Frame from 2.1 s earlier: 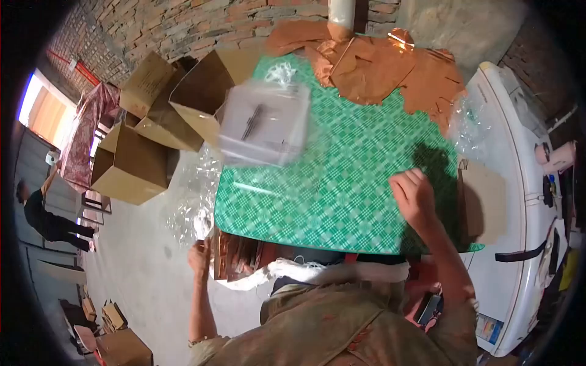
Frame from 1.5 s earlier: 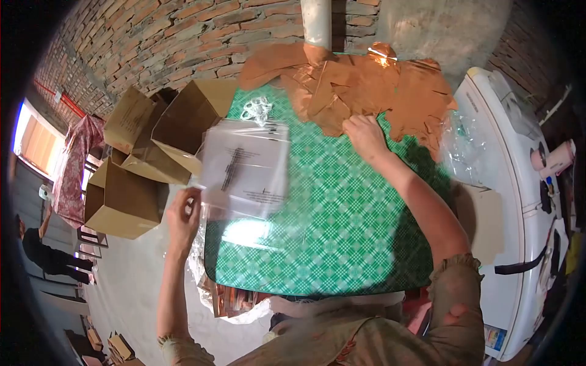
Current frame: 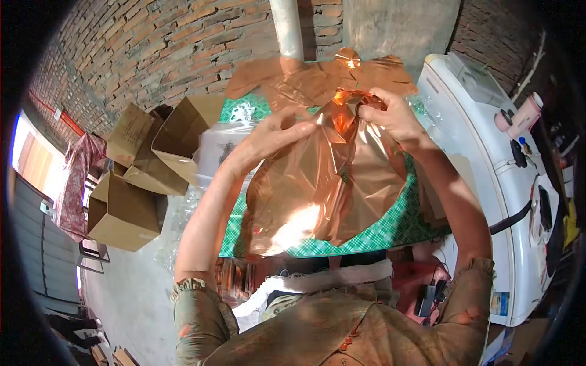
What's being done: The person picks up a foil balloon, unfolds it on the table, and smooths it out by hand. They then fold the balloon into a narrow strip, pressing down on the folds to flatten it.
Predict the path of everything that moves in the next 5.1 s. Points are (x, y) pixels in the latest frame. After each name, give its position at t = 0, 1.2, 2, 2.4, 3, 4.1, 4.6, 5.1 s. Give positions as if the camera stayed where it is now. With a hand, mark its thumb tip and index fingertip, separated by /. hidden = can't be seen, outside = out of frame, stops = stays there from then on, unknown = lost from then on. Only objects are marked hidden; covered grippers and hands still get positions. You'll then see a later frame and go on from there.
copper foil letter A balloon: (307, 188) (202, 112) (185, 110) (201, 101) (244, 115) (298, 111) (322, 172) (324, 170)
copper foil letter balloon: (371, 174) (360, 101) (341, 74) (325, 83) (325, 83) hidden hidden hidden
left hand: (314, 123)/(311, 122) (145, 92)/(151, 93) (134, 99)/(137, 97) (178, 68)/(181, 71) (216, 85)/(216, 77) (226, 127)/(233, 111) (317, 258)/(326, 228) (334, 235)/(333, 198)
right hand: (356, 109)/(355, 108) (384, 45)/(381, 48) (332, 93)/(323, 91) (308, 96)/(304, 76) (324, 106)/(327, 100) (376, 89)/(366, 77) (388, 161)/(373, 150) (351, 188)/(356, 161)

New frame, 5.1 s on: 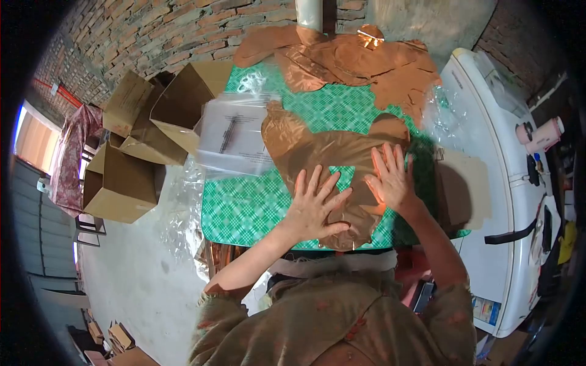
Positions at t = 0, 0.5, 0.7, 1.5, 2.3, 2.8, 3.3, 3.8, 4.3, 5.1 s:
stack of copper foil balloons: (284, 51) (284, 51) (284, 51) (284, 51) (281, 47) (277, 45) (276, 40) (275, 39) (249, 30) (275, 38)
left hand: (346, 228)/(350, 189) (343, 195)/(344, 150) (314, 138)/(309, 106) (318, 78)/(314, 65) (277, 44)/(280, 49) (268, 42)/(276, 50) (275, 40)/(288, 45) (274, 39)/(284, 40) (246, 40)/(254, 41) (293, 21)/(275, 8)
right hand: (368, 178)/(376, 150) (345, 97)/(343, 89) (328, 81)/(324, 76) (338, 65)/(341, 61) (306, 61)/(312, 45) (281, 71)/(297, 43) (294, 62)/(297, 54) (294, 63)/(293, 58) (267, 58)/(266, 52) (279, 41)/(273, 42)

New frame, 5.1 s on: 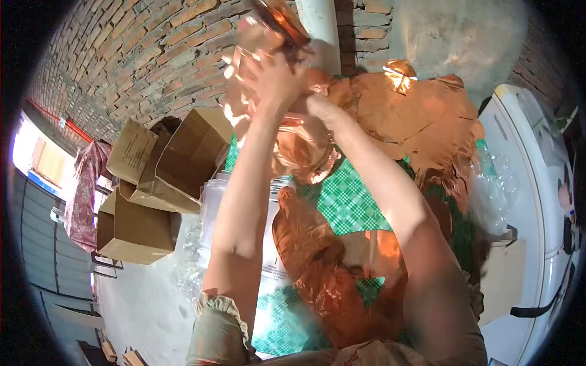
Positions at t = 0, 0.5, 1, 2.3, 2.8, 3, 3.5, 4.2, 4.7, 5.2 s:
stack of copper foil balloons: (279, 101) (292, 110) (291, 111) (290, 115) (291, 112) (291, 112) (291, 112) (291, 112) (291, 112) (285, 116)
long copper foil balloon: hidden hidden hidden (338, 124) (410, 92) (451, 113) (443, 166) (146, 219) (129, 214) (143, 178)
left hand: (302, 69)/(275, 51) (303, 110)/(295, 96) (303, 120)/(293, 104) (337, 156)/(325, 116) (339, 156)/(326, 119) (349, 151)/(333, 100) (417, 124)/(439, 105) (52, 186)/(60, 174) (69, 188)/(72, 178) (87, 139)/(91, 139)
right hand: (285, 103)/(278, 103) (309, 104)/(304, 100) (313, 100)/(314, 92) (334, 108)/(342, 116) (461, 50)/(454, 49) (475, 88)/(465, 75) (498, 112)/(482, 118) (328, 151)/(324, 151) (318, 154)/(321, 152) (321, 130)/(320, 121)

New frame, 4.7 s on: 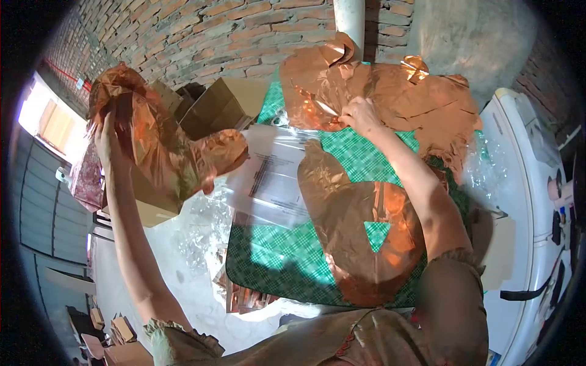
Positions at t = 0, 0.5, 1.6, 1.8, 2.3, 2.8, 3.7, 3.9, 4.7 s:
long copper foil balloon: (165, 146) (188, 114) (287, 58) (290, 76) (300, 93) (310, 86) (213, 81) (176, 112) (230, 109)
left hand: (109, 113)/(113, 106) (143, 70)/(145, 71) (272, 26)/(278, 12) (309, 65)/(305, 60) (325, 88)/(326, 93) (319, 81)/(320, 88) (153, 66)/(155, 66) (117, 99)/(117, 94) (250, 101)/(258, 85)
right hand: (341, 117)/(343, 117) (345, 98)/(346, 91) (336, 86)/(339, 85) (331, 85)/(337, 85) (326, 82)/(336, 90) (330, 116)/(328, 109) (317, 110)/(319, 95) (321, 111)/(328, 103) (319, 112)/(325, 102)

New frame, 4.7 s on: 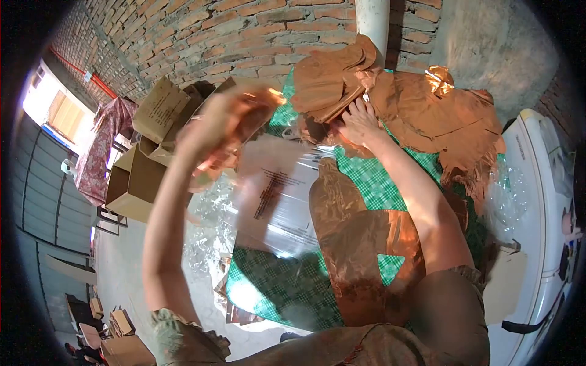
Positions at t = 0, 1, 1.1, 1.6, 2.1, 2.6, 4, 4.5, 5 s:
stack of copper foil balloons: (331, 84) (326, 88) (325, 87) (322, 87) (326, 86) (319, 82) (355, 234) stops
long copper foil balloon: (233, 124) (257, 167) (257, 167) (256, 169) (257, 167) (252, 170) (490, 326) (505, 285) (490, 246)
left hand: (257, 115)/(268, 95) (345, 152)/(336, 132) (346, 152)/(336, 130) (346, 151)/(337, 127) (345, 152)/(335, 130) (339, 146)/(328, 117) unknown
right hand: (336, 124)/(343, 112) (351, 84)/(354, 76) (346, 90)/(350, 81) (336, 94)/(340, 87) (350, 71)/(351, 64) (343, 119)/(338, 106) unknown

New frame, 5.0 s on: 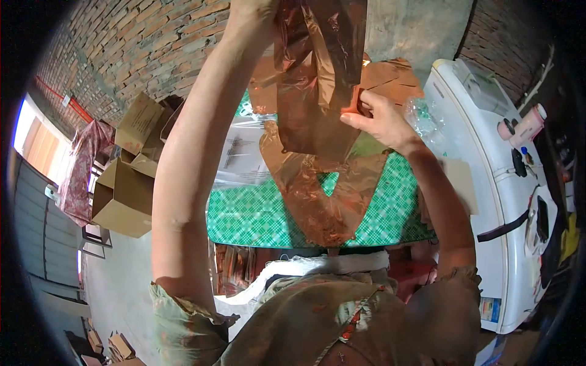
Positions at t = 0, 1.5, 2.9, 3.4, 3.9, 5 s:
long copper foil balloon: (319, 78) (322, 127) (327, 178) (328, 188) (327, 191) (330, 186)
left hand: outside (275, 66)/(277, 70) (311, 239)/(314, 231) (314, 240)/(320, 228) (301, 244)/(300, 231) (308, 244)/(308, 234)
right hand: (343, 116)/(348, 111) (363, 161)/(375, 166) (354, 142)/(346, 135) (355, 144)/(349, 136) (362, 145)/(353, 136) (358, 149)/(354, 139)

